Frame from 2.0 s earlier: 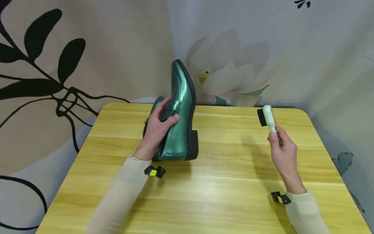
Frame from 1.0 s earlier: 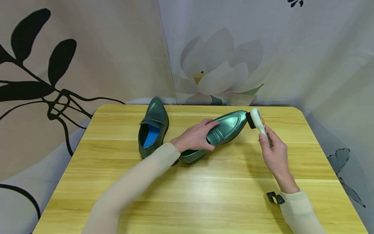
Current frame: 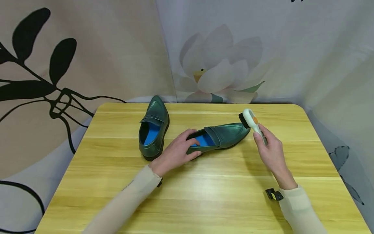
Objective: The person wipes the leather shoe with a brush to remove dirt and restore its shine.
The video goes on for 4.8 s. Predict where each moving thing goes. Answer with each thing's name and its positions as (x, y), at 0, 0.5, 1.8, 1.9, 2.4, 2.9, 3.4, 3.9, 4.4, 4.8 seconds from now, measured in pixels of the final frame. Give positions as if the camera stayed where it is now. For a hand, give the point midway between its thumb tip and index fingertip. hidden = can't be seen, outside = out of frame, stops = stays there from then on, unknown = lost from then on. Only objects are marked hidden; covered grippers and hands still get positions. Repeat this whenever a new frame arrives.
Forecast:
green leather loafer: (215, 138) (215, 138) (220, 136) (218, 136) (216, 134) (217, 131) stops
white shoe brush with orange button: (252, 124) (253, 124) (232, 131) (230, 131) (227, 131) (209, 142) (209, 142) (205, 145) (201, 140) (209, 138)
left hand: (197, 149) (197, 145) (199, 128) (199, 128) (193, 128) (190, 128) (190, 128) (190, 130) (189, 131) (192, 129)
right hand: (253, 128) (254, 128) (231, 135) (230, 136) (226, 135) (210, 145) (210, 146) (207, 148) (203, 144) (211, 142)

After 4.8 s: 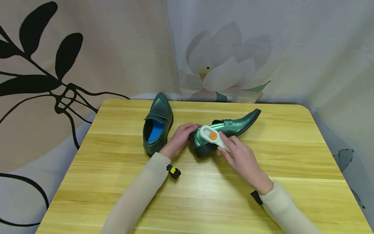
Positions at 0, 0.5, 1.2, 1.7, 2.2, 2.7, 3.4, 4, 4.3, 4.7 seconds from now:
white shoe brush with orange button: (214, 137) (224, 136) (237, 130) (224, 140) (252, 127) (213, 150) (218, 146) (229, 141) (245, 132) (266, 114)
left hand: (196, 127) (204, 125) stops
right hand: (216, 141) (224, 140) (236, 134) (226, 142) (250, 132) (216, 151) (222, 148) (232, 144) (246, 137) (264, 120)

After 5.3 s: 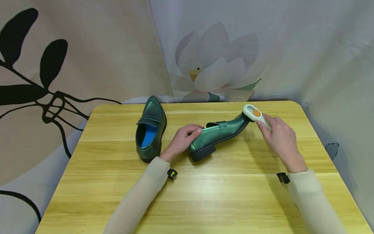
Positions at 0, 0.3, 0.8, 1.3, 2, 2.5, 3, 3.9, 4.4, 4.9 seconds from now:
white shoe brush with orange button: (257, 116) (262, 106) (242, 121) (239, 123) (257, 114) (247, 128) (238, 131) (231, 132) (226, 131) (212, 139)
right hand: (256, 118) (261, 108) (243, 123) (239, 126) (257, 117) (247, 130) (241, 134) (231, 136) (224, 136) (212, 142)

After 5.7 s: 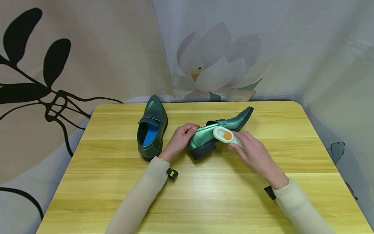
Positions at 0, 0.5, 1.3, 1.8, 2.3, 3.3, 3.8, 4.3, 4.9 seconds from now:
white shoe brush with orange button: (228, 137) (243, 128) (256, 113) (237, 130) (214, 140) (219, 134) (214, 135) (202, 142) (218, 133)
right hand: (229, 139) (244, 130) (257, 116) (238, 133) (214, 143) (217, 137) (214, 139) (203, 144) (216, 136)

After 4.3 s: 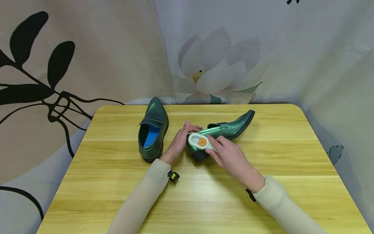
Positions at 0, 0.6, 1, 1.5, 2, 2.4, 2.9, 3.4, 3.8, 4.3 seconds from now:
green leather loafer: (220, 133) (223, 129) (216, 135) (218, 135) (214, 123) (215, 124) (216, 124) (217, 129) stops
white shoe brush with orange button: (202, 143) (218, 134) (226, 133) (232, 129) (241, 125) (240, 126) (239, 128) (241, 128) (227, 136) (219, 121)
left hand: (192, 126) (194, 127) (197, 131) (198, 130) (201, 128) (200, 129) (200, 126) (200, 129) stops
right hand: (203, 145) (216, 138) (223, 136) (231, 132) (240, 128) (240, 129) (240, 131) (240, 131) (226, 138) (218, 124)

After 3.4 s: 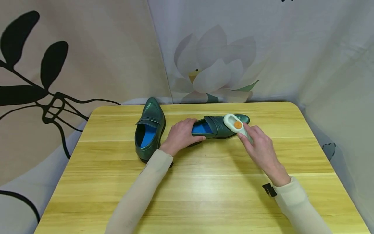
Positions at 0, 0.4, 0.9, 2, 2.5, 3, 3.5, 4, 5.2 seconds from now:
white shoe brush with orange button: (237, 127) (224, 135) (216, 120) (219, 120) (226, 128) (227, 128) (221, 118) (230, 130) (245, 124)
right hand: (237, 130) (223, 137) (215, 123) (218, 123) (224, 130) (227, 132) (221, 121) (230, 133) (244, 129)

